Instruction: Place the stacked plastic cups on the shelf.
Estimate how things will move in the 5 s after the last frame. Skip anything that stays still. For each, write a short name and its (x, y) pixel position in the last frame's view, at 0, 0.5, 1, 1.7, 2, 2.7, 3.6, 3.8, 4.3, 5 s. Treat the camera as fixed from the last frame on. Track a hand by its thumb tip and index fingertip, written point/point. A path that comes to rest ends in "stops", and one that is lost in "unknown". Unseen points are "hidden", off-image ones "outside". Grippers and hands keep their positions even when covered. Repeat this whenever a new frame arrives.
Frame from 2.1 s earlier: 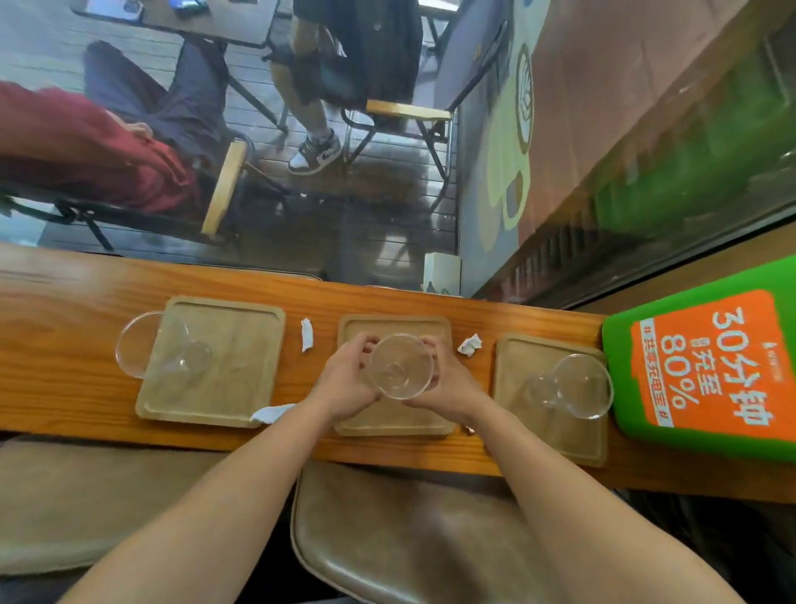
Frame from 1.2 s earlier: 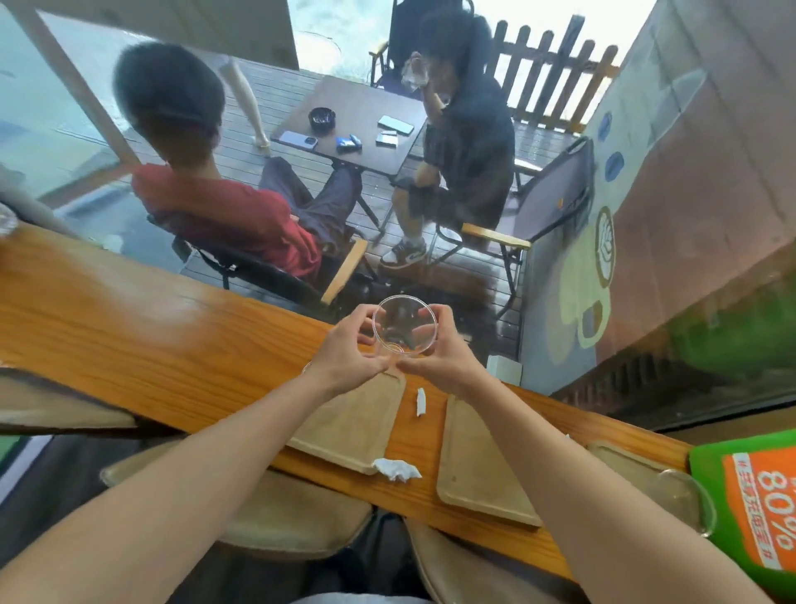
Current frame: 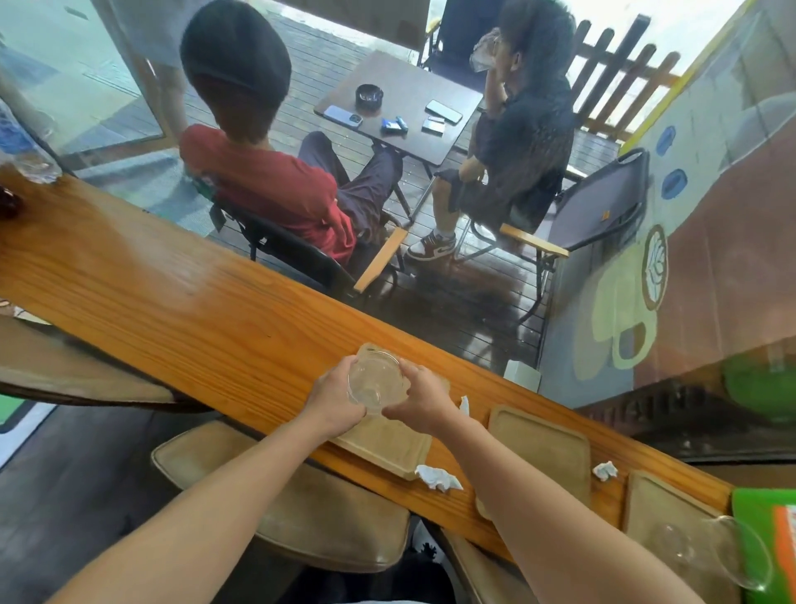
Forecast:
clear plastic cup: (715, 549) (715, 549) (715, 549) (715, 549) (715, 549) (718, 546) (565, 434) (500, 390) (379, 343) (370, 381)
left hand: (374, 404)/(365, 358) (375, 411)/(362, 360) (397, 369)/(401, 356) outside (735, 590)/(729, 577) (714, 580)/(716, 520) (565, 465)/(549, 416) (503, 421)/(487, 372) (382, 373)/(364, 332) (371, 408)/(357, 361)
right hand: (379, 409)/(397, 357) (377, 416)/(387, 366) (466, 401)/(473, 390) outside outside (717, 578)/(743, 539) (566, 475)/(584, 428) (497, 429)/(518, 385) (372, 379)/(399, 334) (370, 410)/(385, 373)

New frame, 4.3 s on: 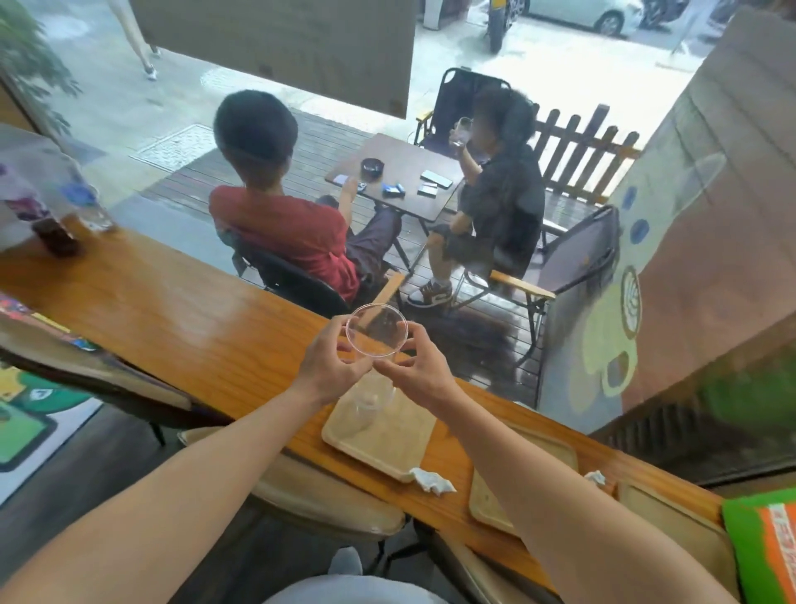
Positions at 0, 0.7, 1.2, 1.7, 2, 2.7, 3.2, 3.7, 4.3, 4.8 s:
clear plastic cup: (368, 394) (369, 386) (369, 392) (372, 392) (372, 394) (376, 393) (474, 411) (708, 589) outside outside
clear plastic cup: (368, 400) (370, 393) (369, 398) (372, 398) (372, 400) (375, 399) (471, 416) (692, 584) outside outside
clear plastic cup: (376, 333) (369, 379) (369, 387) (373, 386) (372, 389) (376, 388) (476, 407) (719, 590) outside outside
left hand: (377, 357)/(363, 322) (369, 401)/(357, 361) (368, 407)/(361, 373) (365, 415)/(356, 374) (363, 416)/(354, 365) (369, 414)/(368, 375) (467, 438)/(472, 396) outside/(724, 587) outside outside
right hand: (369, 358)/(392, 326) (368, 401)/(382, 372) (369, 409)/(381, 382) (374, 414)/(392, 378) (371, 415)/(394, 380) (368, 413)/(387, 378) (459, 438)/(486, 407) outside outside outside

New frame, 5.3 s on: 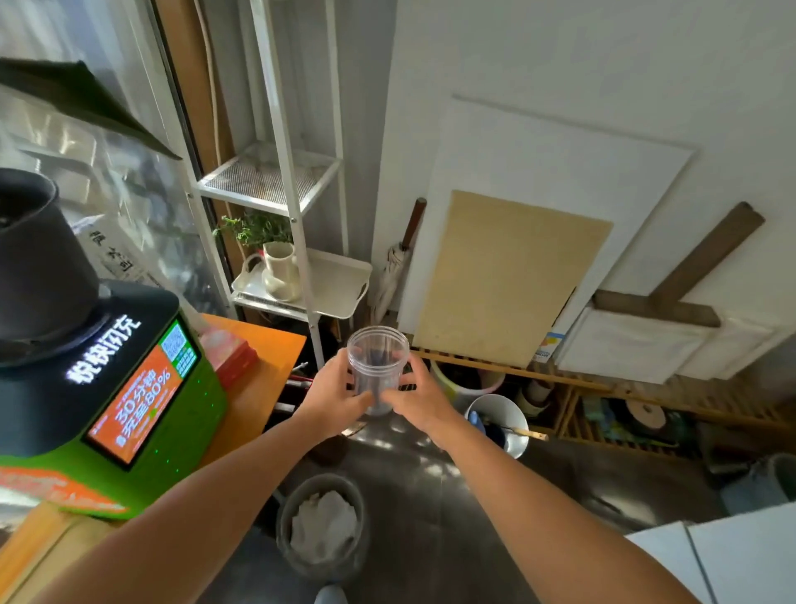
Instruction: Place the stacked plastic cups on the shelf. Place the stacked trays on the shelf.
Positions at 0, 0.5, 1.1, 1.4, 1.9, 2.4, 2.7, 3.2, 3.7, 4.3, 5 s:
clear plastic cup: (377, 364) (366, 305) (405, 234) (405, 233) (365, 236) (343, 262) (340, 272) (336, 275) (336, 275) (336, 275) hidden
clear plastic cup: (377, 370) (366, 311) (404, 239) (404, 238) (365, 239) (343, 265) (340, 274) (336, 279) (336, 279) (336, 279) hidden
clear plastic cup: (377, 357) (366, 300) (405, 230) (406, 230) (366, 233) (343, 260) (340, 269) (335, 273) (335, 273) (335, 273) hidden
left hand: (381, 394)/(374, 356) (369, 326)/(365, 297) (417, 239)/(399, 232) (415, 236)/(398, 229) (373, 234)/(356, 230) (341, 266)/(329, 254) (333, 277)/(324, 265) (336, 285)/(321, 283) (366, 285)/(359, 289) (361, 385)/(350, 390) outside
right hand: (371, 395)/(388, 354) (362, 326)/(372, 303) (407, 244)/(405, 234) (403, 245)/(404, 236) (370, 252)/(370, 239) (349, 271)/(349, 261) (348, 281)/(345, 269) (352, 283)/(352, 278) (384, 279)/(384, 282) (375, 366)/(373, 363) outside

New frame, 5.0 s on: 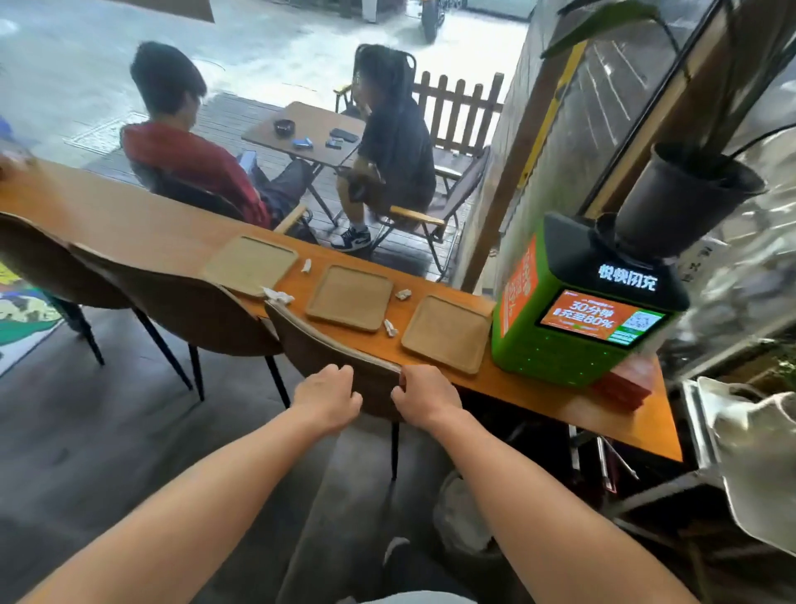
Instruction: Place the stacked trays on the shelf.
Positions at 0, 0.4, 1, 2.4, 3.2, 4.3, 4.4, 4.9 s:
square wooden tray: (350, 298) (350, 298) (350, 298) (350, 298) (350, 298) (351, 299) (353, 300) (327, 299)
large crumpled white tissue: (277, 295) (277, 295) (277, 295) (290, 296) hidden (403, 319) stops
small folded white tissue: (306, 265) (306, 265) (306, 265) hidden (337, 276) hidden hidden (392, 303)
left hand: (359, 388)/(349, 387) (354, 313)/(347, 316) (313, 283)/(308, 285) (291, 289)/(289, 288) (323, 281)/(330, 282) (316, 281)/(312, 282) (321, 281)/(315, 284) (304, 274)/(290, 274)
right hand: (394, 385)/(399, 386) (380, 324)/(382, 329) (378, 297)/(377, 301) (309, 275)/(309, 277) (338, 270)/(333, 272) (367, 286)/(387, 278) (365, 291)/(388, 287) (343, 277)/(366, 293)

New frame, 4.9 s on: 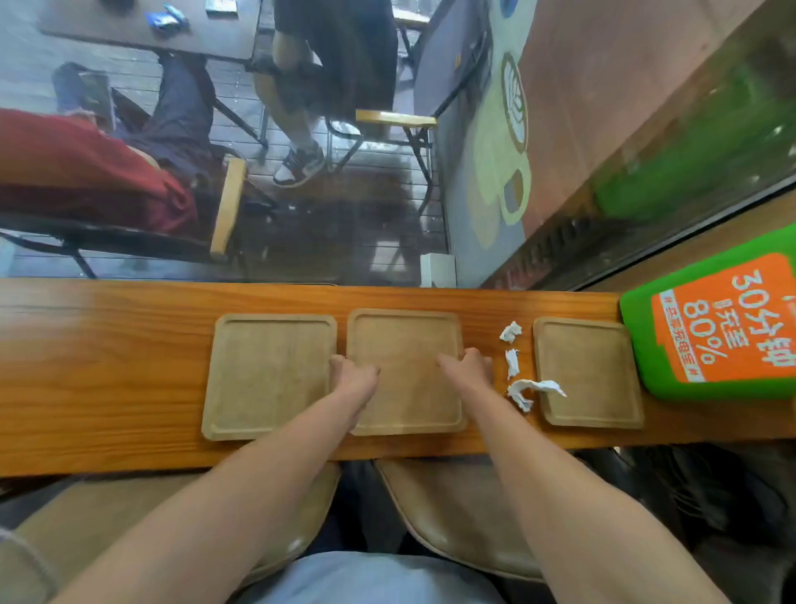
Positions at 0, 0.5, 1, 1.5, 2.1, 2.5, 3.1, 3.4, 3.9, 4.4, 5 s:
square wooden tray: (405, 371) (347, 350) (350, 350) (278, 364) (272, 370) stops
square wooden tray: (587, 372) (587, 372) (587, 372) (587, 372) (587, 372) (587, 372) (582, 372) (587, 373) (480, 339) (272, 370) (264, 367)
left hand: (374, 367)/(340, 361) (286, 359)/(279, 344) (291, 355)/(282, 343) (203, 369)/(221, 369) (282, 330)/(280, 317) (498, 375)/(499, 373) (565, 349)/(536, 355) (577, 339)/(528, 344) (449, 303)/(429, 300) (225, 368)/(204, 354) (214, 361)/(217, 356)
right hand: (437, 353)/(466, 354) (249, 345)/(275, 327) (376, 342)/(407, 335) (304, 353)/(344, 350) (349, 354)/(367, 345) (564, 394)/(570, 396) (600, 371)/(635, 387) (615, 371)/(631, 389) (508, 338)/(529, 346) (291, 375)/(333, 365) (301, 368)/(329, 361)

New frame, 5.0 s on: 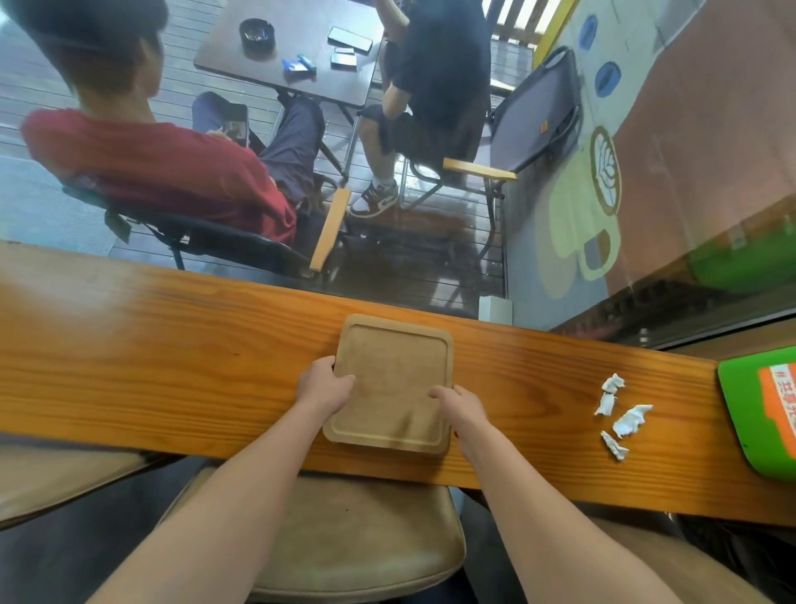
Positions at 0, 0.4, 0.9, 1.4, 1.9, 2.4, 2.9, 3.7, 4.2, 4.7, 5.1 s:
square wooden tray: (389, 392) (393, 400) (395, 400) (492, 401) outside outside outside outside outside outside outside
square wooden tray: (391, 389) (393, 396) (396, 402) (496, 397) outside outside outside outside outside outside outside
square wooden tray: (391, 384) (394, 391) (396, 406) (504, 396) outside outside outside outside outside outside outside
left hand: (350, 371)/(348, 366) (366, 351)/(334, 368) (377, 343)/(339, 346) (505, 311)/(487, 328) outside outside outside outside outside outside outside
right hand: (430, 389)/(446, 387) (422, 386)/(457, 404) (419, 376)/(462, 370) (594, 369)/(566, 399) outside outside outside outside outside outside outside

